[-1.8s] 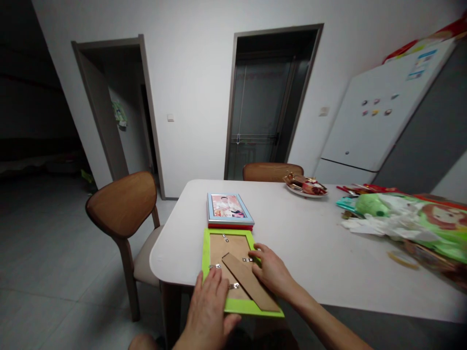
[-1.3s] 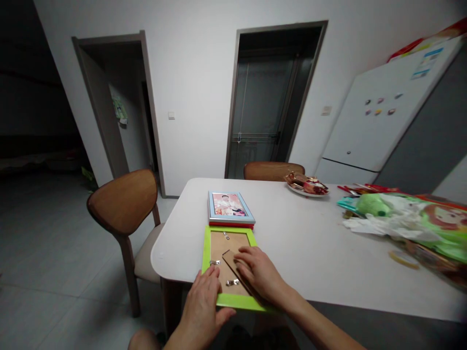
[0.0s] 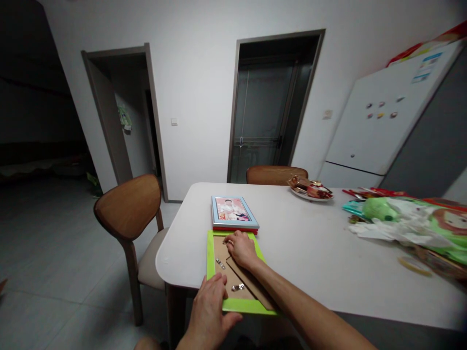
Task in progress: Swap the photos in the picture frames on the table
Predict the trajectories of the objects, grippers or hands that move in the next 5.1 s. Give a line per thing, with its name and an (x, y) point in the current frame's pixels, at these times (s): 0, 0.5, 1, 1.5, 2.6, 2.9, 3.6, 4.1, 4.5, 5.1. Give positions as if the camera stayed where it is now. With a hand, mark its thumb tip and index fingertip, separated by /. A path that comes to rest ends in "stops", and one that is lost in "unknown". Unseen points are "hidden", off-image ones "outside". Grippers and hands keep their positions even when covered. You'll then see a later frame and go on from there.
lime green picture frame: (237, 269) (241, 268) (255, 281) (247, 269) (245, 267) (245, 266) (254, 272) stops
brown backing board with stand (green frame's): (236, 268) (240, 266) (235, 255) (191, 261) (184, 263) stops
photo of woman in a pale dress: hidden hidden hidden (246, 268) (241, 261) (239, 258) (212, 265) (214, 265) (212, 240) (257, 269)
left hand: (234, 317)/(229, 282) (235, 319)/(234, 285) (217, 258)/(211, 243) (177, 261)/(171, 247) (259, 305)/(246, 263) (253, 288)/(262, 262) (189, 281)/(189, 262) (210, 299)/(217, 269) (211, 258)/(213, 243) (236, 294)/(233, 266)
right hand: (228, 241)/(226, 242) (244, 274)/(240, 264) (238, 257)/(234, 245) (269, 261)/(266, 243) (262, 255)/(262, 235) (260, 253)/(255, 234) (273, 260)/(269, 251) (234, 261)/(232, 242) (231, 238)/(232, 228) (268, 254)/(257, 242)

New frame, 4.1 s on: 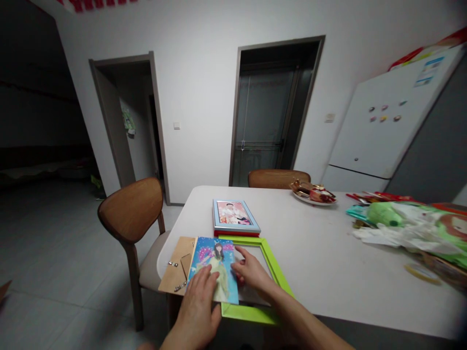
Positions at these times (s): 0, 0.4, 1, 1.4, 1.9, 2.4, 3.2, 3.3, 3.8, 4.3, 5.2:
brown backing board with stand (green frame's): (182, 265) (182, 265) (182, 265) (182, 265) (182, 265) (182, 265) (191, 260) (193, 259) (252, 274) (248, 273) (247, 274)
photo of woman in a pale dress: (215, 269) (213, 244) (258, 274) (246, 268) (257, 271) (252, 269) (253, 273) (253, 273) hidden hidden hidden
left hand: (211, 304)/(218, 274) (211, 262)/(214, 248) (236, 299)/(234, 271) (239, 309)/(243, 284) (240, 309)/(241, 283) (240, 309)/(242, 284) (176, 287)/(181, 270) (180, 284)/(185, 268) (246, 306)/(250, 296) (252, 328)/(246, 299) (248, 326)/(242, 295)
right hand: (235, 265)/(233, 246) (232, 243)/(233, 232) (269, 259)/(259, 246) (260, 257)/(254, 256) (275, 265)/(262, 252) (266, 261)/(262, 257) (201, 288)/(202, 263) (204, 284)/(203, 259) (280, 296)/(266, 280) (264, 287)/(256, 276) (264, 264)/(257, 257)

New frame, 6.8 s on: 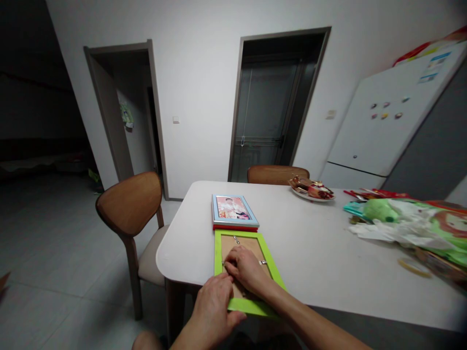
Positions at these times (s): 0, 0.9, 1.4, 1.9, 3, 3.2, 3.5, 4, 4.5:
lime green picture frame: (244, 269) (242, 267) (246, 270) (282, 258) (315, 256) stops
brown backing board with stand (green frame's): (244, 265) (241, 264) (245, 267) (275, 251) hidden hidden hidden hidden hidden
photo of woman in a pale dress: hidden hidden hidden hidden (321, 252) (313, 258) stops
light blue picture frame: (234, 209) (234, 209) (234, 209) (234, 209) (234, 209) (233, 208) (228, 222) (244, 254) (238, 273)
brown backing board with stand (blue frame's): hidden hidden hidden hidden hidden hidden hidden (244, 252) (238, 270)
pink photo of person in white: (233, 208) (233, 208) (233, 208) (233, 208) (233, 208) (233, 207) (228, 220) hidden hidden
left hand: (242, 319)/(236, 280) (237, 313)/(233, 277) (248, 322)/(250, 290) (278, 300)/(276, 278) (260, 264)/(253, 248) (242, 246)/(237, 238) (226, 233)/(226, 232) (251, 292)/(262, 268) (254, 315)/(263, 298)
right hand: (228, 262)/(226, 267) (248, 292)/(240, 297) (269, 273)/(263, 261) unknown

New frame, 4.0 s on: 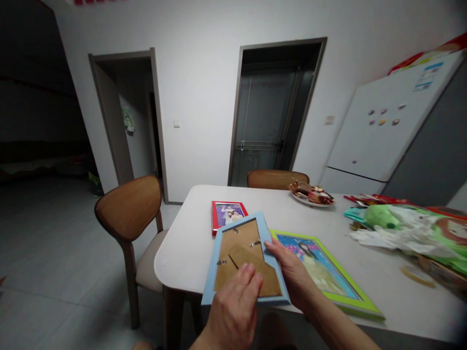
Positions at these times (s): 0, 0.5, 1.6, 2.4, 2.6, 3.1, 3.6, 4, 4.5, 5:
light blue picture frame: (244, 261) (238, 280) (235, 276) (235, 274) (235, 276) (234, 274) (237, 279) (237, 274) (244, 272) (250, 269)
brown backing board with stand (blue frame's): (244, 259) (241, 277) (236, 272) (234, 273) (233, 275) (233, 271) (231, 262) (196, 259) (187, 264) (191, 262)
pink photo of person in white: hidden hidden hidden hidden hidden hidden hidden (239, 272) (242, 270) (246, 260)
left hand: (252, 301)/(262, 276) (254, 325)/(263, 307) (228, 325)/(231, 294) (230, 325)/(232, 294) (227, 326)/(231, 297) (226, 325)/(229, 292) (223, 297)/(218, 268) (187, 263)/(181, 251) (170, 263)/(169, 253) (281, 315)/(271, 266)
right hand: (264, 241)/(253, 232) (264, 277)/(257, 255) (217, 269)/(216, 270) (227, 246)/(223, 243) (231, 261)/(225, 252) (235, 293)/(229, 280) (241, 276)/(232, 261) (250, 263)/(247, 249) (267, 265)/(264, 244) (263, 255)/(264, 234)

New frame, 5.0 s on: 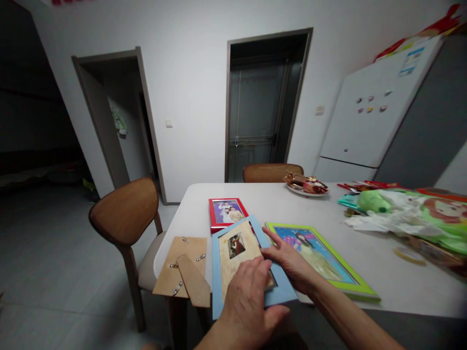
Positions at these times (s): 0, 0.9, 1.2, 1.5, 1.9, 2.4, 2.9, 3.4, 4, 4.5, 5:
brown backing board with stand (blue frame's): (185, 266) (185, 266) (185, 266) (185, 266) (185, 266) (185, 266) (185, 266) (185, 266) (185, 266) (190, 264) (225, 264)
pink photo of person in white: (243, 256) (211, 265) (212, 265) (212, 252) (236, 254) (246, 262) (245, 264) (242, 266) (244, 266) (248, 270) (248, 270)
left hand: (280, 307)/(268, 260) (192, 287)/(188, 272) (211, 294)/(210, 272) (212, 279)/(215, 256) (220, 263)/(215, 250) (230, 303)/(232, 280) (230, 299)/(236, 292) (238, 316)/(237, 287) (238, 321)/(239, 290) (169, 294)/(173, 270) (214, 297)/(215, 272)
right hand: (260, 249)/(261, 228) (263, 262)/(261, 253) (235, 262)/(230, 245) (225, 250)/(223, 229) (249, 248)/(245, 233) (257, 251)/(250, 236) (257, 248)/(252, 235) (251, 256)/(249, 248) (250, 263)/(242, 252) (192, 293)/(194, 273) (246, 302)/(233, 270)

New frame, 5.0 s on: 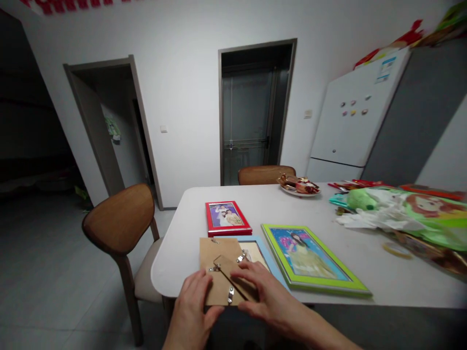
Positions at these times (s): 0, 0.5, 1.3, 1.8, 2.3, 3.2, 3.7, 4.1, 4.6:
light blue picture frame: (247, 274) (248, 271) (245, 271) (243, 272) (242, 273) (242, 273) (239, 273) stops
brown backing board with stand (blue frame's): (223, 269) (252, 269) (248, 270) (246, 267) (240, 269) (242, 271) (238, 272) (233, 270) (245, 269)
left hand: (214, 304)/(214, 278) (239, 305)/(241, 296) (243, 319)/(240, 298) (240, 320)/(235, 285) (237, 321)/(236, 290) (238, 323)/(237, 303) (237, 322)/(236, 298) (232, 320)/(232, 295) (236, 324)/(238, 300)
right hand: (245, 308)/(231, 275) (262, 292)/(252, 277) (257, 266)/(256, 265) (236, 274)/(234, 274) (228, 275)/(226, 280) (229, 253)/(228, 256) (226, 242)/(227, 237) (238, 277)/(231, 279) (251, 304)/(239, 289)

